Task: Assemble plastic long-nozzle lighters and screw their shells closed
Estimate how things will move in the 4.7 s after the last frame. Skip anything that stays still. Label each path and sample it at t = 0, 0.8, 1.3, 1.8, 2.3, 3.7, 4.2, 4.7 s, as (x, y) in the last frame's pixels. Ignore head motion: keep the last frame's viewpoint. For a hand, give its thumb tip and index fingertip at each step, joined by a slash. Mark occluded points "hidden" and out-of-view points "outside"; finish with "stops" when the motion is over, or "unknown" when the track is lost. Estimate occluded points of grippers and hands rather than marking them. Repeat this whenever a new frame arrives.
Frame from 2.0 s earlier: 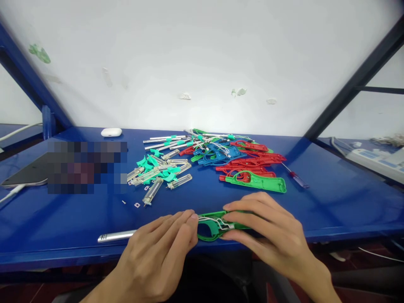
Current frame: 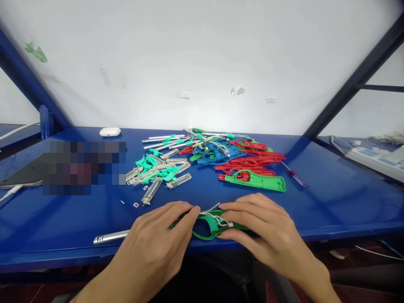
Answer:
left hand: (189, 219)/(201, 212) (203, 231)/(213, 218) (206, 234)/(213, 219) (207, 236)/(213, 220) (207, 241)/(214, 227) (203, 240)/(221, 222) (172, 214)/(184, 214) (156, 218)/(190, 214)
right hand: (222, 234)/(221, 220) (222, 232)/(220, 219) (225, 232)/(228, 226) (230, 235)/(228, 231) (230, 235)/(227, 233) (232, 229)/(225, 233) stops

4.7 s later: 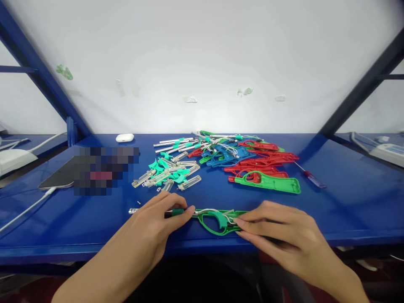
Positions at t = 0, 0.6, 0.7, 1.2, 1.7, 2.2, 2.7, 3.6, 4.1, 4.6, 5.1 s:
clear plastic gas tank: (189, 183) (189, 183) (189, 183) (189, 183) (189, 183) (189, 183) (189, 183) (189, 183) (187, 187) (202, 165) (203, 150)
small metal valve lever: (150, 205) (150, 205) (150, 205) (150, 205) (150, 205) (150, 205) (150, 205) (150, 205) (153, 207) (158, 178) (176, 171)
left hand: (170, 218)/(202, 215) (189, 214)/(214, 207) (188, 215)/(215, 208) (192, 215)/(217, 212) (192, 217)/(217, 214) (192, 214)/(214, 216) (193, 215)/(212, 209) (145, 188)/(147, 192) (149, 204)/(151, 202) (156, 179)/(157, 186) (175, 168)/(177, 178)
right hand: (244, 231)/(236, 235) (244, 233)/(235, 233) (247, 225)/(238, 226) (230, 210)/(225, 214) (239, 208)/(231, 213) (236, 211)/(229, 215) (242, 204)/(230, 202) (236, 198)/(230, 183) (189, 190)/(193, 183) (203, 170)/(193, 146) (196, 159)/(194, 151)

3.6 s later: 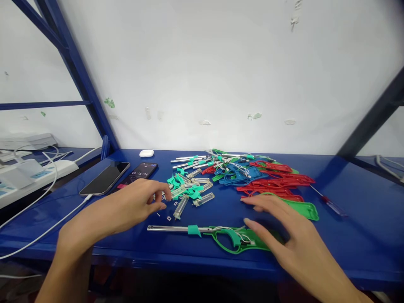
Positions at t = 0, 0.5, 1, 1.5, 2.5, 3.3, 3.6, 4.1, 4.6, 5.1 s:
clear plastic gas tank: (204, 199) (202, 203) (218, 183) (221, 171) (215, 185) (204, 193) (227, 178) (280, 209) (263, 221) (266, 223)
small metal valve lever: (169, 218) (171, 219) (180, 192) (199, 188) (197, 176) (188, 177) hidden hidden hidden hidden
left hand: (167, 200)/(168, 204) (169, 216)/(170, 214) (178, 193)/(178, 199) (199, 185)/(200, 194) (190, 170)/(197, 174) (173, 171)/(183, 176) (178, 173)/(183, 168) (239, 220)/(240, 223) (235, 219)/(238, 227) (236, 218)/(242, 221)
right hand: (250, 217)/(244, 202) (205, 205)/(207, 199) (220, 188)/(211, 166) (216, 179)/(214, 172) (216, 194)/(207, 181) (202, 207)/(191, 190) (225, 186)/(215, 172) (278, 212)/(266, 208) (262, 225)/(252, 218) (269, 223)/(261, 228)

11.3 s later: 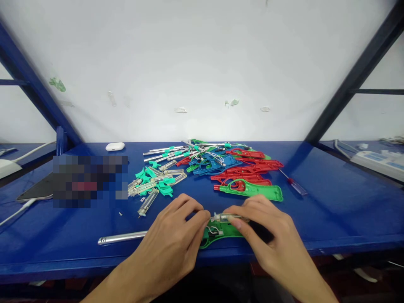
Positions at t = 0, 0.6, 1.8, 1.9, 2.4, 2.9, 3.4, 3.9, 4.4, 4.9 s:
green lighter body with metal nozzle: (205, 235) (202, 232) (199, 232) stops
left hand: (202, 220)/(211, 226) (207, 230)/(217, 220) (187, 240)/(201, 221) (187, 241)/(201, 222) (187, 241)/(201, 223) (187, 240)/(201, 222) (187, 240)/(201, 222) (186, 240)/(201, 222) (185, 238)/(201, 225) (188, 237)/(196, 221)
right hand: (231, 217)/(224, 218) (233, 215)/(224, 219) (230, 214)/(222, 218) (230, 215)/(222, 217) (230, 219)/(224, 225) (229, 233)/(215, 228) (234, 235)/(215, 231) (237, 236)/(214, 229) (229, 243)/(215, 232) (227, 244)/(215, 230)

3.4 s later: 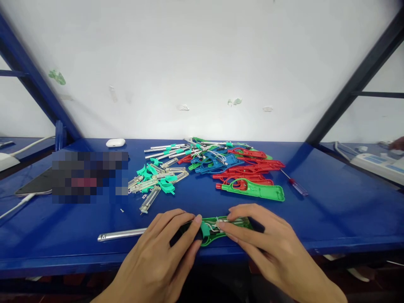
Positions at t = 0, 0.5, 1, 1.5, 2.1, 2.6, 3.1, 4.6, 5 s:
green lighter shell cover: (255, 190) (255, 190) (255, 190) (255, 190) (255, 190) (255, 190) (255, 190) (270, 187) (217, 234)
left hand: (191, 238)/(205, 220) (190, 237)/(204, 220) (188, 236)/(205, 223) (191, 235)/(200, 219) (190, 233)/(195, 223) (191, 233)/(194, 224) (186, 236)/(191, 215) (155, 232)/(178, 220) (169, 230)/(175, 210)
right hand: (237, 234)/(218, 229) (240, 234)/(217, 228) (232, 241)/(218, 230) (230, 242)/(218, 228) (230, 243)/(218, 231) (230, 241)/(215, 229) (258, 203)/(249, 194) (271, 194)/(268, 177) (232, 241)/(226, 224)

